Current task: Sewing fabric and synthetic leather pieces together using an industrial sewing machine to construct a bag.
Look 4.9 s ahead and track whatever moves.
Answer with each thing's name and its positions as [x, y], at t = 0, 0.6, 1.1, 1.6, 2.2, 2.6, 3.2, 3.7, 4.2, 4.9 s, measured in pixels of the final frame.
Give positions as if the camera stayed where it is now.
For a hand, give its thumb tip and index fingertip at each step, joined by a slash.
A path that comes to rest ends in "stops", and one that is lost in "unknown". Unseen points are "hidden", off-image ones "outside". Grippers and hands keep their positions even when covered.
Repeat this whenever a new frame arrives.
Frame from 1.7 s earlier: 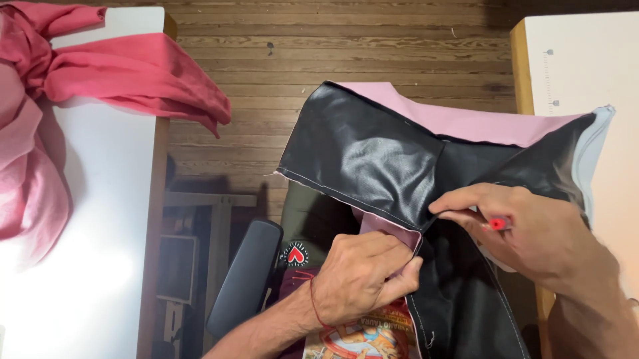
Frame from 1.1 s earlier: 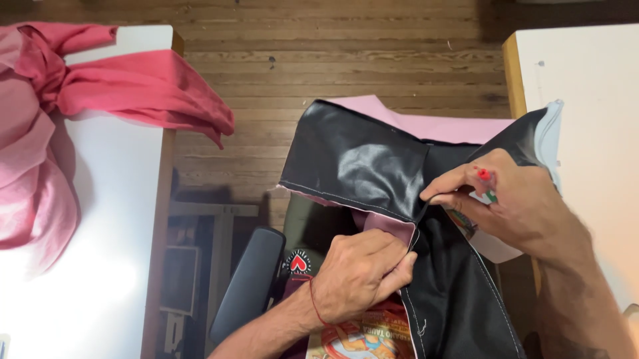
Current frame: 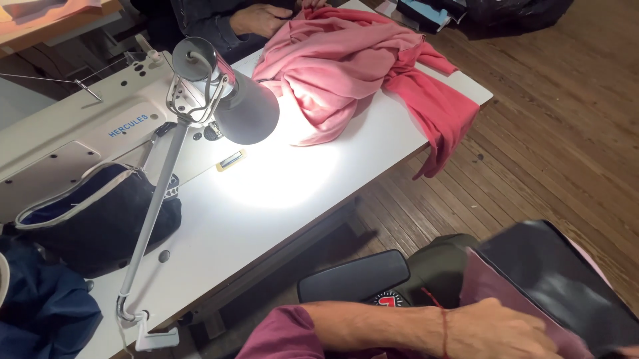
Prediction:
black and pink synthetic leather bag piece: [554, 289] [565, 283] outside outside outside [621, 340] [578, 357] outside outside outside
left hand: outside [567, 355]/[536, 340] [567, 266]/[556, 250] [603, 299]/[592, 286] outside [493, 317]/[493, 311] [459, 324]/[464, 314] [507, 339]/[511, 321] [502, 336]/[496, 315] [637, 335]/outside

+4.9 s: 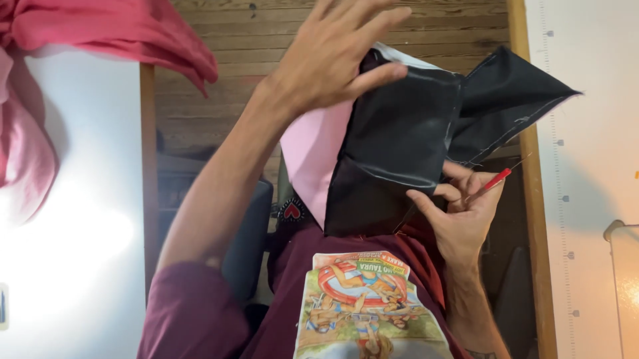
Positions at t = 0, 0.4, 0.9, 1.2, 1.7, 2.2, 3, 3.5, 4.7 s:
black and pink synthetic leather bag piece: [399, 135] [400, 133] [396, 138] [391, 145] [400, 129] [402, 131] [405, 145] [410, 141] [395, 120]
red seam ripper: [496, 181] [494, 187] [455, 195] [445, 224] [465, 199] [492, 200] [508, 198] [500, 189] [457, 141]
left hand: [400, 82]/[391, 33] [377, 81]/[368, 55] [371, 100]/[361, 63] [332, 132]/[295, 90] [336, 178]/[329, 172] [340, 179]/[336, 175] [330, 181]/[326, 181] [353, 153]/[339, 157] [367, 169]/[334, 120]
right hand: [413, 198]/[463, 179] [420, 197]/[467, 190] [395, 208]/[440, 201] [388, 213]/[426, 224] [397, 207]/[442, 205] [413, 206]/[465, 201] [426, 204]/[479, 200] [427, 201]/[470, 198] [406, 178]/[441, 158]

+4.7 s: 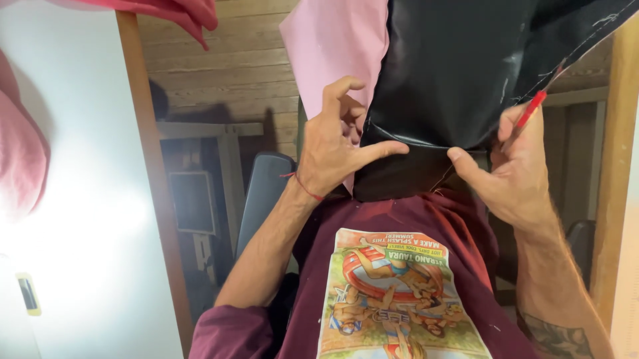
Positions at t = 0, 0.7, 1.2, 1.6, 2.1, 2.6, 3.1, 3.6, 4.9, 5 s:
black and pink synthetic leather bag piece: [444, 80] [457, 78] [462, 71] [464, 66] [470, 68] [479, 71] [466, 75] [467, 77] [480, 76] [455, 82]
red seam ripper: [531, 109] [543, 106] [555, 111] [561, 105] [569, 97] [578, 89] [569, 132] [572, 138] [549, 164] [541, 165]
left hand: [403, 149]/[360, 85] [385, 110]/[371, 83] [384, 116]/[376, 109] [371, 116]/[364, 110] [396, 132]/[382, 108] [392, 123]/[372, 114] [380, 114]/[371, 95] [380, 115]/[372, 109] [453, 143]/[443, 134] [432, 154]/[429, 147]
right hand: [451, 156]/[504, 131] [431, 149]/[505, 117] [436, 148]/[513, 111] [424, 148]/[488, 84] [433, 141]/[488, 89] [441, 135]/[526, 81] [459, 154]/[520, 145] [468, 149]/[519, 153] [437, 158]/[496, 162] [431, 167]/[493, 168]

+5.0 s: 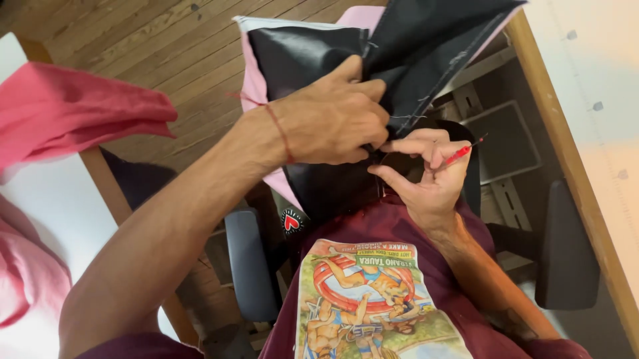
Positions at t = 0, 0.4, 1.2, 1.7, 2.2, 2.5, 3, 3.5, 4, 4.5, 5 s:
black and pink synthetic leather bag piece: [369, 80] [340, 90] [348, 87] [372, 66] [389, 48] [383, 43] [369, 44] [351, 31] outside [546, 100] [533, 161]
red seam ripper: [456, 156] [440, 145] [433, 133] outside outside stops
left hand: [364, 158]/[360, 151] [346, 163]/[340, 157] [356, 154]/[343, 150] [369, 144]/[361, 140] [384, 137]/[374, 131] [377, 143]/[374, 134] [379, 141]/[375, 128] [362, 128]/[369, 60] [106, 96]/[33, 20] unknown
right hand: [374, 166]/[429, 156] [370, 177]/[419, 156] [382, 167]/[419, 149] outside [455, 141]/[455, 140] [404, 133]/[389, 145] [400, 121]/[393, 136] [402, 89]/[395, 91] outside unknown

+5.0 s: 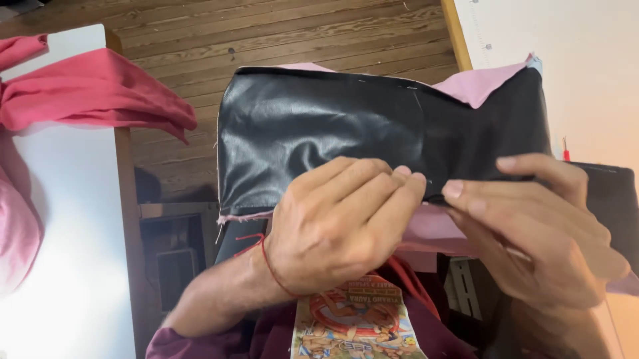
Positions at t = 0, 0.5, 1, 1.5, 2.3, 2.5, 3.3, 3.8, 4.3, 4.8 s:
black and pink synthetic leather bag piece: [409, 145] [406, 152] [405, 145] [404, 175] [416, 199] [404, 196] [416, 199] [404, 140] [403, 129] [409, 132]
left hand: [402, 196]/[413, 171] [403, 229]/[419, 196] [410, 230]/[416, 197] [418, 278]/[414, 243] [404, 286]/[398, 268] [401, 279]/[392, 271] [399, 293]/[390, 271] [371, 199]/[384, 187] [382, 185]/[393, 166] [383, 175]/[386, 149]
right hand: [442, 200]/[476, 192] [448, 218]/[474, 213] [441, 218]/[448, 200] [455, 277]/[436, 251] [435, 121]/[430, 124] [428, 123]/[432, 123] [445, 136]/[429, 124] [422, 225]/[429, 168] [428, 176]/[431, 165] [420, 164]/[422, 159]

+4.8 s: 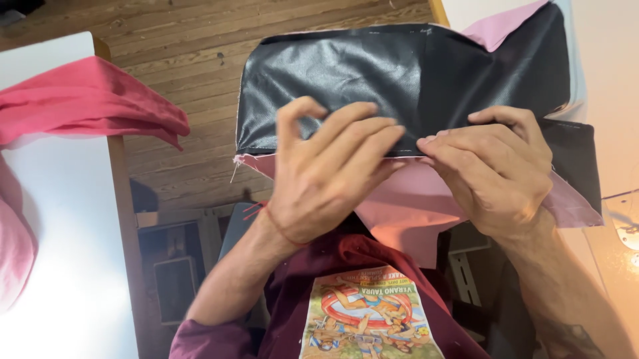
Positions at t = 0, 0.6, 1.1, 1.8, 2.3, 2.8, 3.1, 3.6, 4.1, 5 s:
black and pink synthetic leather bag piece: [414, 115] [402, 95] [391, 15] [478, 131] [466, 117] [573, 74] [577, 135] [600, 185] [482, 175] [478, 109]
red seam ripper: hidden hidden hidden hidden [534, 155] outside outside hidden hidden hidden
left hand: [391, 158]/[394, 132] [247, 50]/[234, 29] unknown
right hand: [426, 147]/[428, 141] [450, 61]/[461, 43] outside/[594, 0] [548, 213]/[537, 211] [491, 159]/[495, 163] [493, 173]/[494, 172] [530, 236]/[530, 234] [569, 291]/[565, 287] [543, 242]/[537, 235] [534, 201]/[526, 200]

